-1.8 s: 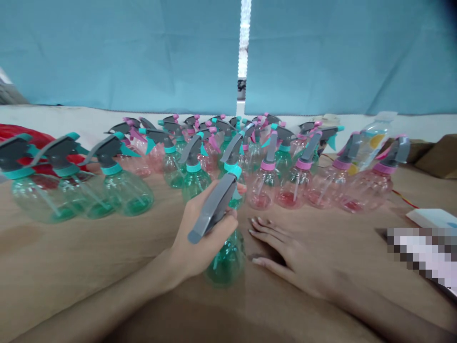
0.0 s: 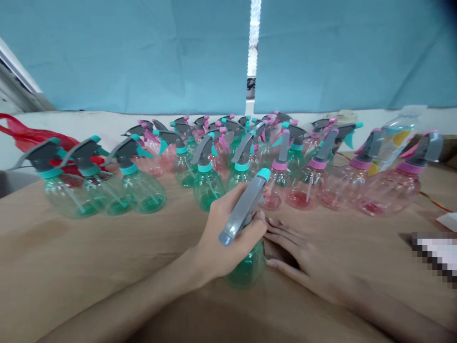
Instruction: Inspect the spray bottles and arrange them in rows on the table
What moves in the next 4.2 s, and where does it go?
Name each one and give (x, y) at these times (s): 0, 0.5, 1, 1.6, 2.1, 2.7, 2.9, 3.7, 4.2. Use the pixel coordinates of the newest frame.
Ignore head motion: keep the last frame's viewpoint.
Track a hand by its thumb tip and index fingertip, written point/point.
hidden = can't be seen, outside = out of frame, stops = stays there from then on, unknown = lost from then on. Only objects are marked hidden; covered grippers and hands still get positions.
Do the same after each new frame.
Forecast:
left hand: (260, 216)/(268, 206) (261, 217)/(264, 208) (253, 221)/(255, 221) (252, 222)/(260, 215) (255, 221)/(264, 210) (256, 220)/(263, 212) (255, 220)/(263, 211) (249, 220)/(260, 213) (245, 222)/(261, 217)

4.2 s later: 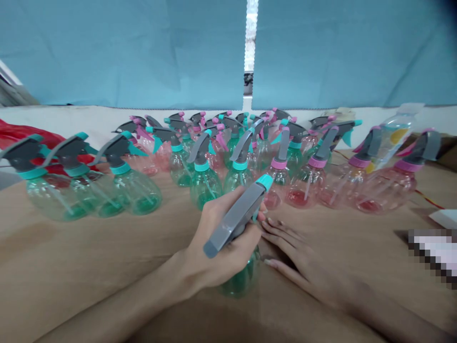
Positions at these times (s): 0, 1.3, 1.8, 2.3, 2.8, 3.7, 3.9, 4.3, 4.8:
green spray bottle with grey trigger head: (238, 248) (239, 242) (238, 242) (238, 242) (239, 243) (207, 245) (164, 251) (143, 224) (167, 190)
left hand: (245, 225)/(262, 220) (256, 226)/(263, 204) (257, 231)/(271, 186) (252, 227)/(261, 211) (253, 228)/(264, 215) (218, 231)/(228, 192) (179, 226)/(184, 195) (111, 226)/(112, 194) (131, 249)/(134, 237)
right hand: (272, 262)/(260, 225) (271, 262)/(261, 229) (270, 262)/(261, 230) (271, 262)/(260, 230) (270, 263)/(260, 231) (216, 292)/(217, 233) (148, 314)/(174, 238) (132, 251)/(159, 212) (157, 207)/(178, 185)

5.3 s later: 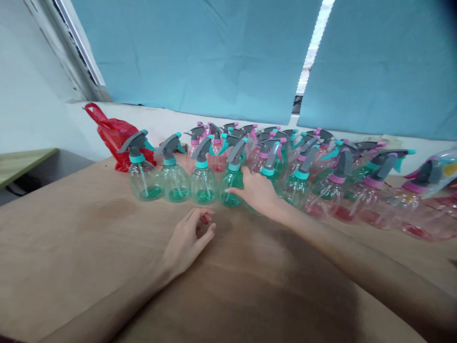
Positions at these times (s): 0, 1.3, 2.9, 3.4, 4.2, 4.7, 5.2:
green spray bottle with grey trigger head: (267, 173) (266, 187) (326, 227) (331, 227) stops
left hand: (212, 224)/(213, 217) (251, 215)/(244, 205) (329, 211)/(335, 205) (340, 211)/(346, 197) (341, 211)/(339, 213) (343, 209)/(341, 207) (339, 212)/(343, 202)
right hand: (229, 188)/(241, 176) (259, 193)/(271, 181) (333, 276)/(311, 233) (332, 270)/(311, 232) (331, 261)/(312, 233) unknown

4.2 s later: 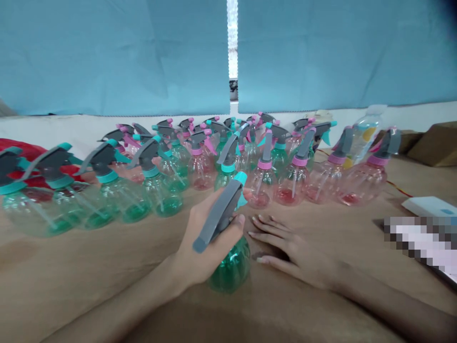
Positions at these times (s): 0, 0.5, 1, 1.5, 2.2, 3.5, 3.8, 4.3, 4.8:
left hand: (240, 216)/(240, 218) (241, 214)/(243, 211) (240, 217)/(246, 204) (235, 221)/(244, 218) (238, 215)/(244, 198) (238, 214)/(244, 201) (237, 215)/(247, 201) (234, 220)/(240, 214) (236, 217)/(244, 204)

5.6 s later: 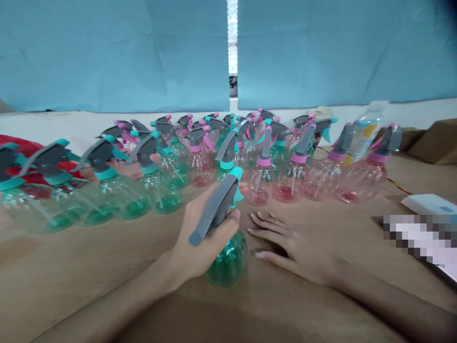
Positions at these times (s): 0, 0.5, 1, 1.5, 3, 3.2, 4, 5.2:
left hand: (236, 213)/(243, 200) (235, 212)/(244, 203) (238, 212)/(245, 196) (244, 203)/(247, 193) (243, 219)/(243, 190) unknown

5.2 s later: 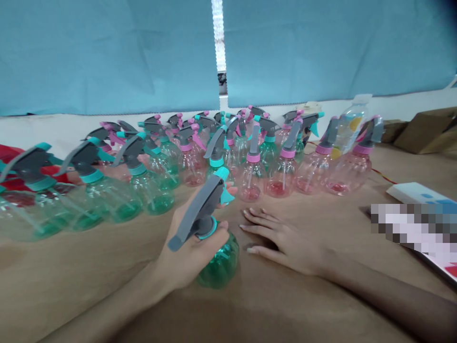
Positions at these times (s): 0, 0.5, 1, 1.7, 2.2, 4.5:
green spray bottle with grey trigger head: (213, 238) (219, 236) (190, 260) (160, 198) (163, 189) (177, 179)
green spray bottle with grey trigger head: (216, 167) (216, 167) (216, 167) (216, 167) (216, 167) (225, 234)
left hand: (225, 219)/(233, 206) (224, 216)/(224, 216) (221, 232)/(199, 181) (149, 249)/(156, 239) (156, 248)/(160, 244) (232, 216)/(241, 207)
right hand: (252, 254)/(241, 227) (253, 259)/(242, 221) (189, 274)/(207, 222) (170, 209)/(192, 184) (169, 199)/(191, 172) (260, 260)/(251, 220)

